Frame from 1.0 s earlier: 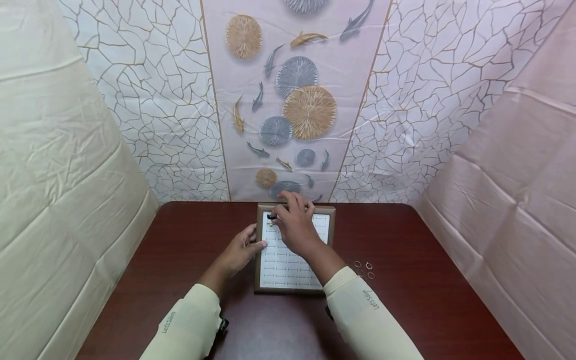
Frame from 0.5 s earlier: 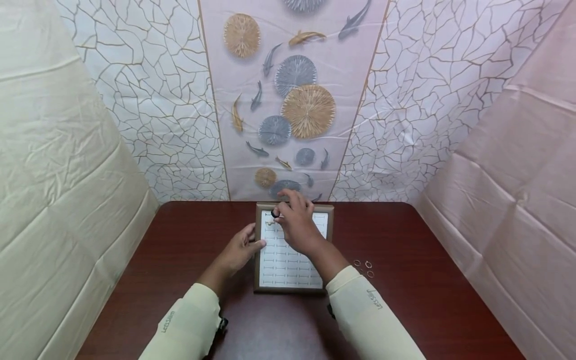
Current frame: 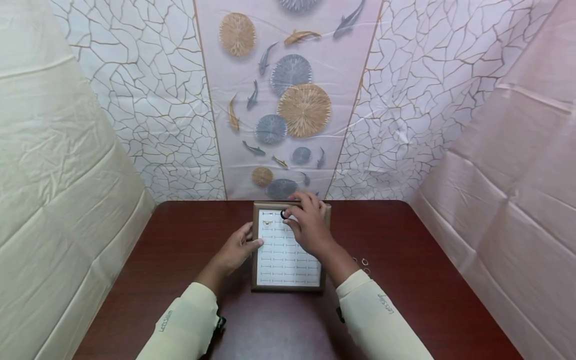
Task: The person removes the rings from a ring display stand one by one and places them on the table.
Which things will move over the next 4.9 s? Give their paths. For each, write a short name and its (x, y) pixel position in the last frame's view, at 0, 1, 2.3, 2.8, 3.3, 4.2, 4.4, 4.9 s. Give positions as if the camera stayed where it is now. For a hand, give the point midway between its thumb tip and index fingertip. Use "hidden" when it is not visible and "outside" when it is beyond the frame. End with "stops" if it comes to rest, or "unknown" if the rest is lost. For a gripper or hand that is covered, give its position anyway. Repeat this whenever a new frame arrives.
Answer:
black ring: (284, 214) (314, 225) hidden hidden (367, 278) hidden hidden (368, 278)
right hand: (290, 220) (319, 231) (374, 254) (378, 270) (373, 278) (357, 254) (341, 241) (298, 230)

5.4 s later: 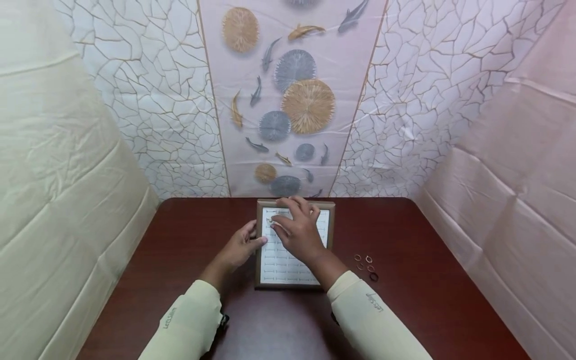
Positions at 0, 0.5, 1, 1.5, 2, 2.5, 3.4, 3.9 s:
gold ring with ornament: (271, 220) (270, 220) (270, 221) (270, 222) (297, 228) (330, 237) (370, 251) (366, 265)
right hand: (278, 222) (276, 220) (276, 222) (279, 224) (303, 230) (338, 237) (375, 251) (369, 265)

